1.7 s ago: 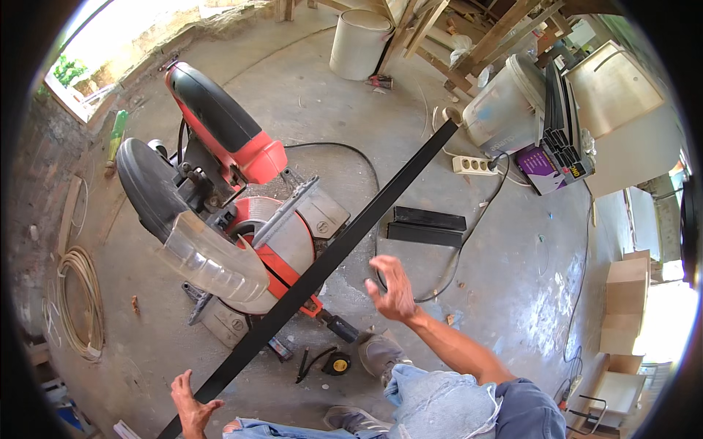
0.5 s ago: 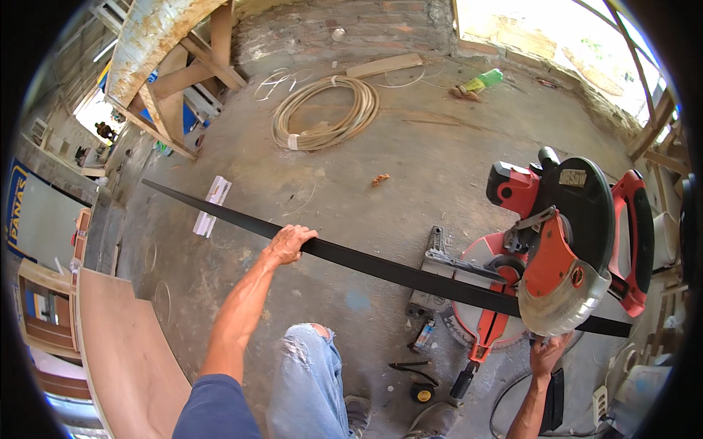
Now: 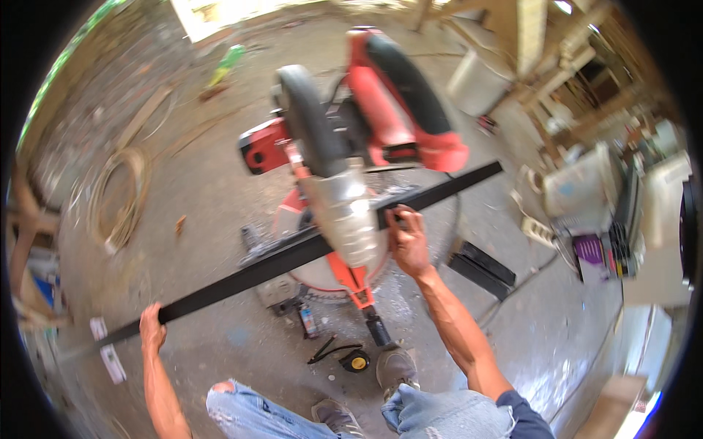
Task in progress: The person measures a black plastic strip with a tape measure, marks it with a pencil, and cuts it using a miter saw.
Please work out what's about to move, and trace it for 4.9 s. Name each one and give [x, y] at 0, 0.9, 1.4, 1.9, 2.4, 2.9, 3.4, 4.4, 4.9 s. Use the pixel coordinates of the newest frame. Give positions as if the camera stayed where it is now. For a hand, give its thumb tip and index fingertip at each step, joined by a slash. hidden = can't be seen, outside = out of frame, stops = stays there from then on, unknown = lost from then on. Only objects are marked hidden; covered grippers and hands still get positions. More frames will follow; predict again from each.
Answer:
long black plastic strip: [280, 261] [288, 259] [356, 238] stops
black and yellow tape measure: [357, 361] [357, 361] [355, 355] [352, 349] [338, 323] [325, 316] [258, 312] [225, 307] [228, 302]
left hand: [160, 326]/[158, 309] [161, 324]/[160, 304] [245, 313]/[231, 283] [349, 340]/[345, 321] [347, 333]/[348, 318] [337, 325]/[329, 301] [259, 313]/[258, 307] [228, 300]/[225, 298] [233, 297]/[231, 295]
right hand: [392, 232]/[388, 213] [391, 235]/[390, 215] [340, 365]/[335, 332] [340, 362]/[351, 341] [346, 345]/[337, 316] [343, 323]/[338, 301] [438, 249]/[434, 251] [445, 196]/[436, 209] [448, 195]/[439, 207]

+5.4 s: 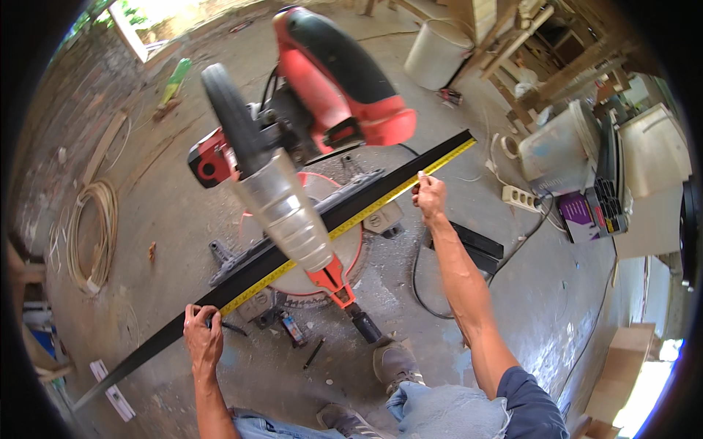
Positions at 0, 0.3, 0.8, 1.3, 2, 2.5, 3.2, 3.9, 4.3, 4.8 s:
black and yellow tape measure: [208, 320] [211, 318] [221, 313] stops
dark pencil: [314, 352] [314, 352] [314, 352] [320, 349] [285, 262] [284, 262] [284, 265] [283, 265] [282, 266] [306, 259]
right hand: [420, 170]/[413, 185] [423, 168]/[416, 184] [332, 358]/[321, 351] [327, 353]/[319, 348] [272, 270]/[271, 270] [271, 272]/[270, 270] [270, 274]/[268, 271] [271, 273]/[269, 271] [270, 274]/[268, 271] [289, 271]/[283, 267]

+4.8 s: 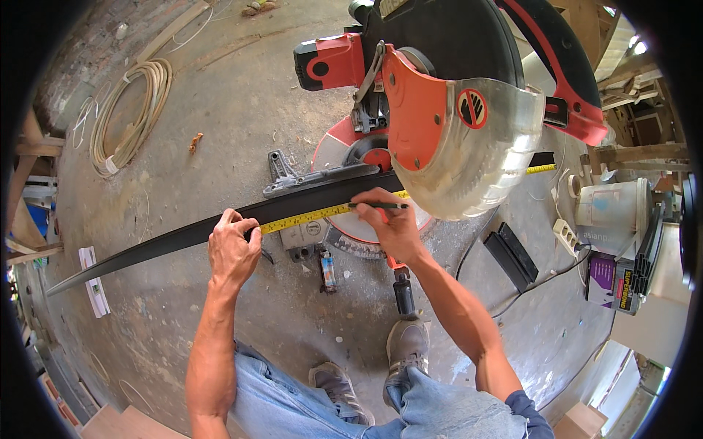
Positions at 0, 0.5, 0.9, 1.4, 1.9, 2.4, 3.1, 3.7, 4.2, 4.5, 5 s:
black and yellow tape measure: [249, 233] [249, 232] [249, 232] [246, 243] [282, 292] [302, 319] stops
dark pencil: [380, 205] [410, 228] [415, 226] [413, 265] [343, 330] [348, 324] stops
right hand: [358, 210]/[352, 204] [395, 226]/[386, 224] [403, 223]/[393, 223] [404, 268]/[395, 268] [337, 342]/[351, 337] [422, 263]/[424, 268] [480, 169]/[470, 170] [507, 163]/[499, 165] stops

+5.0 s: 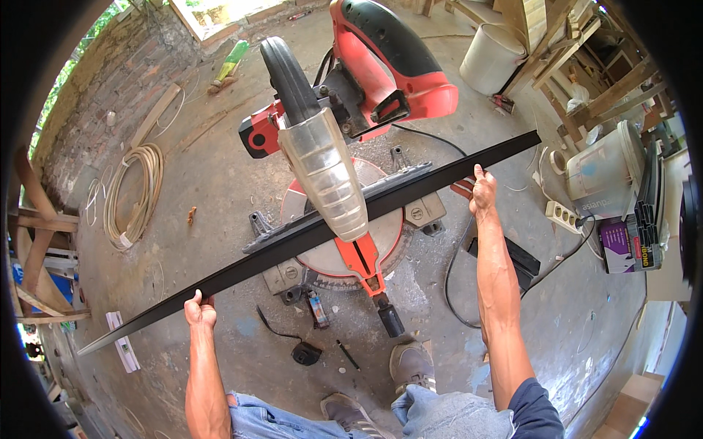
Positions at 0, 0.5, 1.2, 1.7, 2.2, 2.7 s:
red and black miter saw: [324, 120] [324, 120] [324, 120] [324, 120] [324, 120] [341, 141]
left hand: [195, 288]/[195, 285] [197, 288]/[195, 285] [215, 278]/[195, 270] [316, 248]/[317, 232] stops
right hand: [477, 163]/[467, 166] [478, 163]/[467, 166] [478, 162]/[467, 165] [476, 160]/[466, 164] [465, 65]/[455, 67] [382, 66]/[381, 55]

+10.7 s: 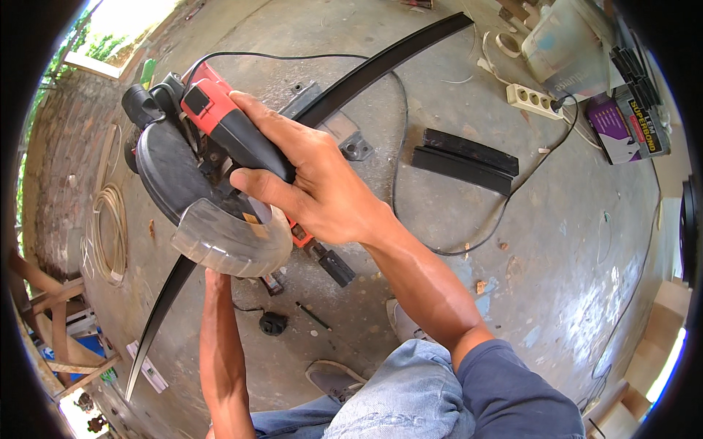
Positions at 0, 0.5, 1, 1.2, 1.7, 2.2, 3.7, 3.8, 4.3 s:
red and black miter saw: [209, 170] [211, 168] [194, 161] [196, 155] [178, 148] [183, 159] [188, 154] [190, 152] [185, 162]
right hand: [239, 184]/[245, 100] [247, 184]/[246, 99] [232, 165]/[252, 116] [205, 119]/[258, 116] [168, 61]/[203, 115] [171, 52]/[208, 112] [184, 83]/[227, 129] [183, 86]/[227, 132] [175, 91]/[225, 135]

